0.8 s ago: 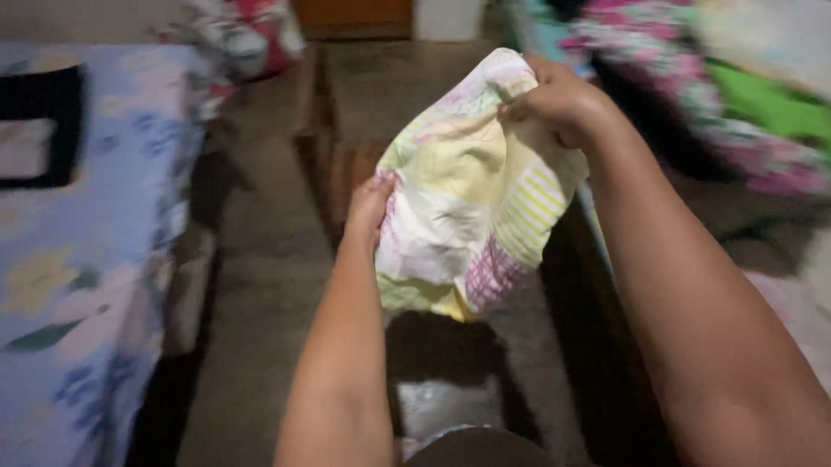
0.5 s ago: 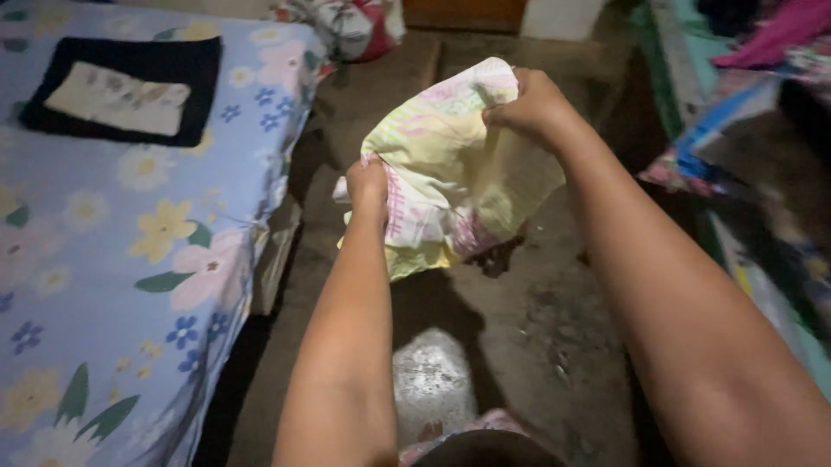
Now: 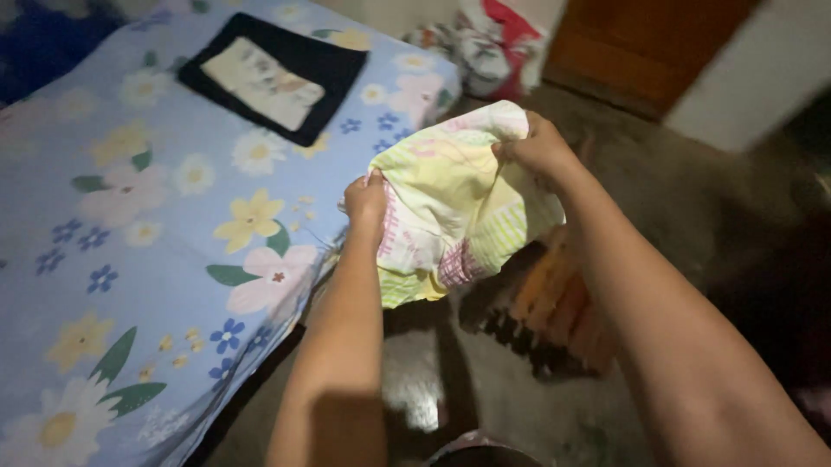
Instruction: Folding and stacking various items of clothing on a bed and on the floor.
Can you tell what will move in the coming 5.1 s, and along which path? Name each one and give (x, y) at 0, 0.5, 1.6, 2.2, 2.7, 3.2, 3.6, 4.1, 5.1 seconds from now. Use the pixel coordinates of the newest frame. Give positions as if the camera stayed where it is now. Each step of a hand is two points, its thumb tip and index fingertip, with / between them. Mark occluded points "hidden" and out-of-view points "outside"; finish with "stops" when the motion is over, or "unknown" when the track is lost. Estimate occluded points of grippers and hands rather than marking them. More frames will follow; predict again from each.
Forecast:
yellow and pink patchwork cloth: (454, 201) (326, 147) (529, 157) (522, 177) (519, 167) stops
stack of folded black and cream floral clothes: (270, 79) (270, 79) (270, 79) (270, 79) (270, 79) (270, 79) (270, 79) (314, 71) (309, 117)
left hand: (376, 169)/(382, 177) (262, 135)/(271, 144) (543, 111)/(534, 120) (532, 172)/(538, 166) (443, 101)/(445, 101) (354, 89)/(349, 92) (326, 120)/(318, 130) (320, 107)/(307, 129) (311, 149)/(298, 153)
right hand: (495, 147)/(499, 129) (348, 89)/(350, 78) (622, 146)/(633, 158) (548, 161)/(552, 151) (455, 83)/(449, 74) (370, 85)/(362, 76) (352, 99)/(351, 95) (353, 108)/(361, 104) (324, 134)/(331, 134)

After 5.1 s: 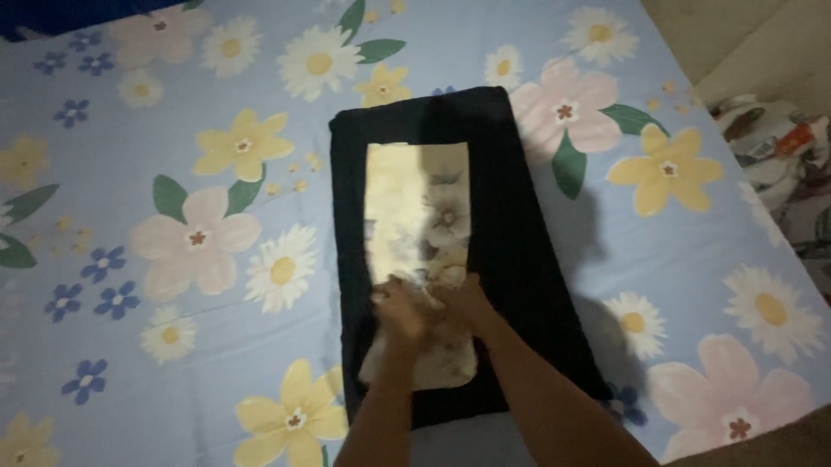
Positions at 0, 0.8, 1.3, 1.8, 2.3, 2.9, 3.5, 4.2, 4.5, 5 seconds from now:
stack of folded black and cream floral clothes: (441, 257) (447, 278) (449, 323) outside hidden hidden hidden hidden hidden hidden
left hand: (417, 291)/(396, 282) (389, 259)/(359, 265) (407, 267)/(382, 266) (539, 322)/(500, 297) outside unknown
right hand: (452, 280)/(468, 270) (513, 273)/(542, 284) (536, 318)/(550, 317) outside unknown

